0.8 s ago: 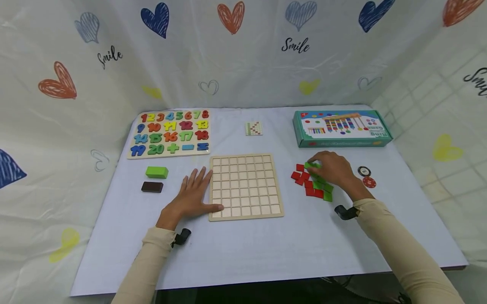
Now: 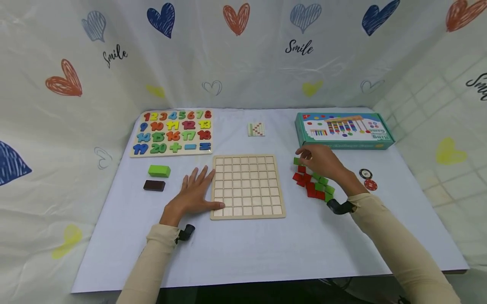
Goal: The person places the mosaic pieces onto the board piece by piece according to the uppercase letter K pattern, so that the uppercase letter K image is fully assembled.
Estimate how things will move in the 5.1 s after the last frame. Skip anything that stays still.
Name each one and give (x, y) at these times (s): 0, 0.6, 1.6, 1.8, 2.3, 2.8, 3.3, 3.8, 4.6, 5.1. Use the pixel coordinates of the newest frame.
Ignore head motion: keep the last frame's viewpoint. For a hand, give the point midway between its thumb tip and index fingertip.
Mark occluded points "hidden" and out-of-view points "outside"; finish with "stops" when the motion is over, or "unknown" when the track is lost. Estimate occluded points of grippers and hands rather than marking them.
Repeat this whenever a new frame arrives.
green square mosaic tile: (297, 160) (237, 158) (227, 161) stops
green square mosaic tile: (318, 169) (318, 169) (318, 169) (318, 169) (318, 169) (318, 169) (318, 169) (317, 169) (318, 167) (308, 162)
right hand: (305, 159) (242, 156) (236, 158) (242, 157) (284, 159) (327, 171) (325, 174) (325, 173) (326, 170) (316, 162)

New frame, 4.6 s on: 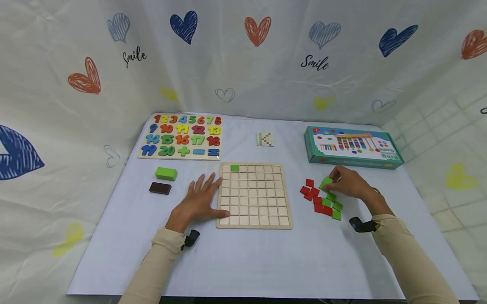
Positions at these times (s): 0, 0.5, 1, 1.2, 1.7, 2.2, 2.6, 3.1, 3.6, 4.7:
green square mosaic tile: (327, 181) (318, 175) (272, 173) (254, 177) (234, 175) stops
right hand: (335, 185) (326, 176) (280, 174) (262, 177) (242, 174) (242, 174) (243, 173) (273, 171) (330, 186) (331, 189)

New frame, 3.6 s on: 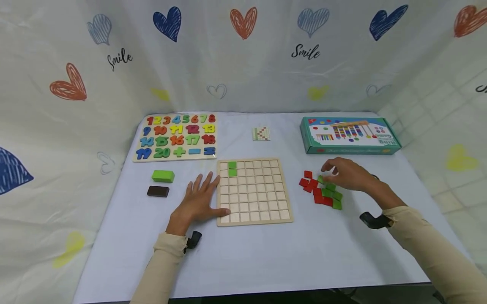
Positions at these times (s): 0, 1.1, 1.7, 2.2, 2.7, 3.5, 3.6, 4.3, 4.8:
green square mosaic tile: (321, 180) (322, 178) (297, 170) (239, 177) (233, 181) stops
right hand: (328, 177) (329, 180) (304, 170) (247, 176) (240, 179) (240, 183) (241, 185) (269, 170) (333, 183)

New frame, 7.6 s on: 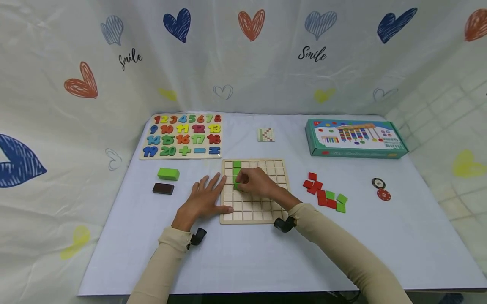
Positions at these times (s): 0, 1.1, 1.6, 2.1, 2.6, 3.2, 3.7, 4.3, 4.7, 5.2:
green square mosaic tile: (342, 198) (342, 198) (342, 198) (342, 198) (342, 198) (341, 199) (343, 200) (318, 183) (277, 184) (240, 192)
right hand: (243, 186) (243, 187) (262, 181) (316, 180) (349, 202) (350, 203) (352, 201) (326, 185) (285, 185) (249, 193)

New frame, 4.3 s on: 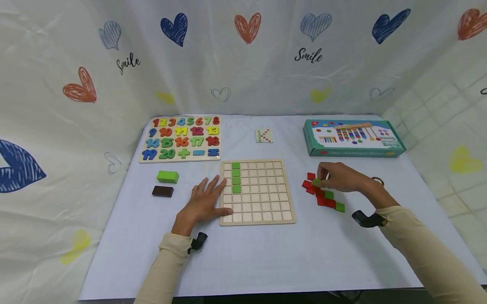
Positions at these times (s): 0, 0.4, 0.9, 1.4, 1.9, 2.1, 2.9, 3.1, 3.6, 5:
green square mosaic tile: (317, 182) (276, 185) (239, 193) (236, 197) stops
right hand: (324, 184) (284, 185) (248, 194) (243, 198) (243, 197) (241, 198) (258, 191) (279, 186) (327, 187) (338, 194)

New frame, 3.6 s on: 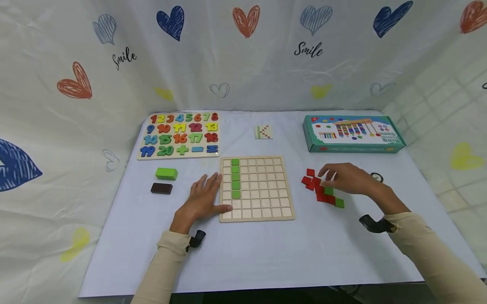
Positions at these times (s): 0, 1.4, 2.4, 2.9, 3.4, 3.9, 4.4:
green square mosaic tile: (329, 191) (328, 190) (272, 181) (238, 201) stops
right hand: (327, 183) (338, 191) (280, 182) (245, 201) (243, 204) (245, 207) (272, 192)

